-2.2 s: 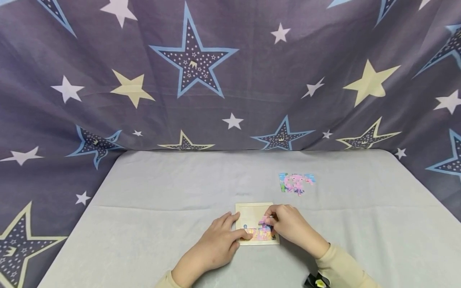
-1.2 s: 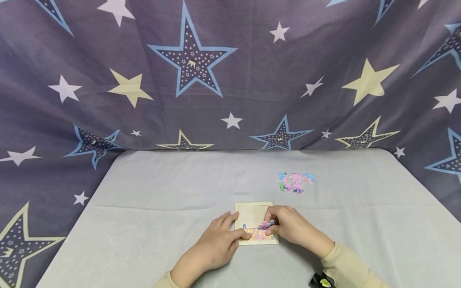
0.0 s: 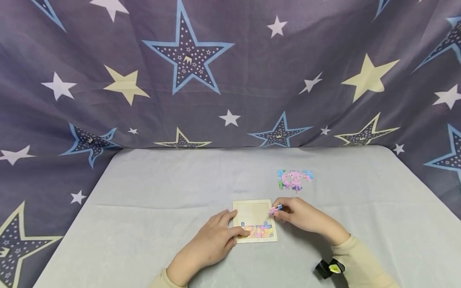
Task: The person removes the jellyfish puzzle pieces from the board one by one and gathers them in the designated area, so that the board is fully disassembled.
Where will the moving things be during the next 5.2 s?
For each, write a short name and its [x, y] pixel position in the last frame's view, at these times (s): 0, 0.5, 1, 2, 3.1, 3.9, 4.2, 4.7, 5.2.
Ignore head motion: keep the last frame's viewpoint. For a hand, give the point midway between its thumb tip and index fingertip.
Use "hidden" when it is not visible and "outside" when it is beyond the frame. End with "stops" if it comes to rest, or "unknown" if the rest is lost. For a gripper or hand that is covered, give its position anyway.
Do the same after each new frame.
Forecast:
pink and blue puzzle piece: [275, 210] [283, 202] [294, 194] [316, 181] [312, 183] [310, 185] stops
right hand: [268, 212] [277, 205] [286, 197] [311, 181] [306, 182] [305, 184] [305, 184] [295, 184] [275, 197]

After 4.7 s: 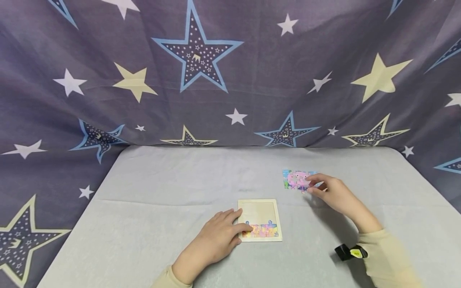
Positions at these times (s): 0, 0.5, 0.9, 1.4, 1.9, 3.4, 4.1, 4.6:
left hand: [241, 234] [241, 234] [242, 235] [243, 235] [242, 235] [237, 225] stops
right hand: [301, 184] [281, 197] [272, 209] [265, 225] [266, 227] [244, 228] stops

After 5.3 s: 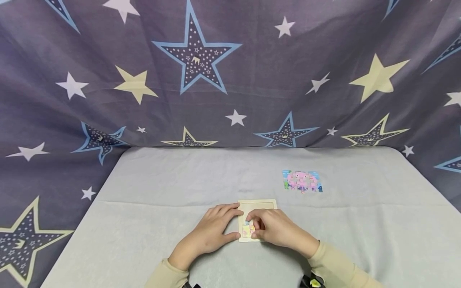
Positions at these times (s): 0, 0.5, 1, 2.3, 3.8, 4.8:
yellow puzzle piece with blue tab: [247, 230] [249, 230] [252, 230] [270, 209] [292, 200] hidden
right hand: [245, 228] [245, 228] [248, 224] [268, 200] [287, 191] [267, 211]

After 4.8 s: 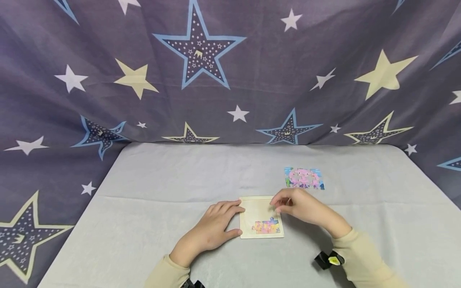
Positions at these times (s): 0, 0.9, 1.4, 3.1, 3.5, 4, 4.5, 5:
pink and orange puzzle piece: [260, 227] [260, 227] [260, 227] [262, 229] [261, 228] [262, 228] [276, 214] [294, 199]
right hand: [269, 208] [260, 227] [258, 225] [260, 226] [259, 226] [260, 225] [273, 212] [292, 197]

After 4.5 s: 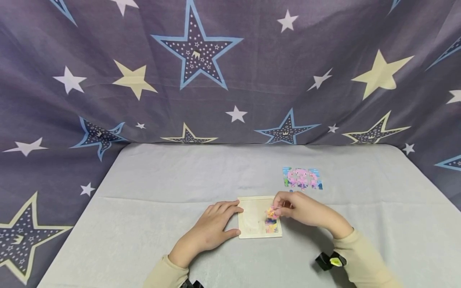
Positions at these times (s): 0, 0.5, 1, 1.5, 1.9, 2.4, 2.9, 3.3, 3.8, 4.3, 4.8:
pink and orange puzzle piece: [274, 214] [292, 199] [304, 195] stops
right hand: [271, 211] [290, 197] [300, 192] [301, 194] [300, 194] [290, 195] [275, 206] [267, 219] stops

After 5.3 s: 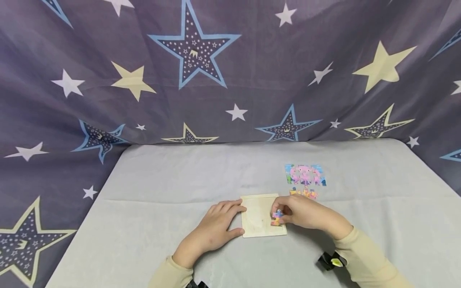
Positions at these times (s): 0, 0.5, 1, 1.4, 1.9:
multicolored corner puzzle piece: [277, 218] [292, 208] [307, 200] [317, 193] [324, 195]
right hand: [271, 218] [286, 207] [301, 196] [310, 188] [318, 190]

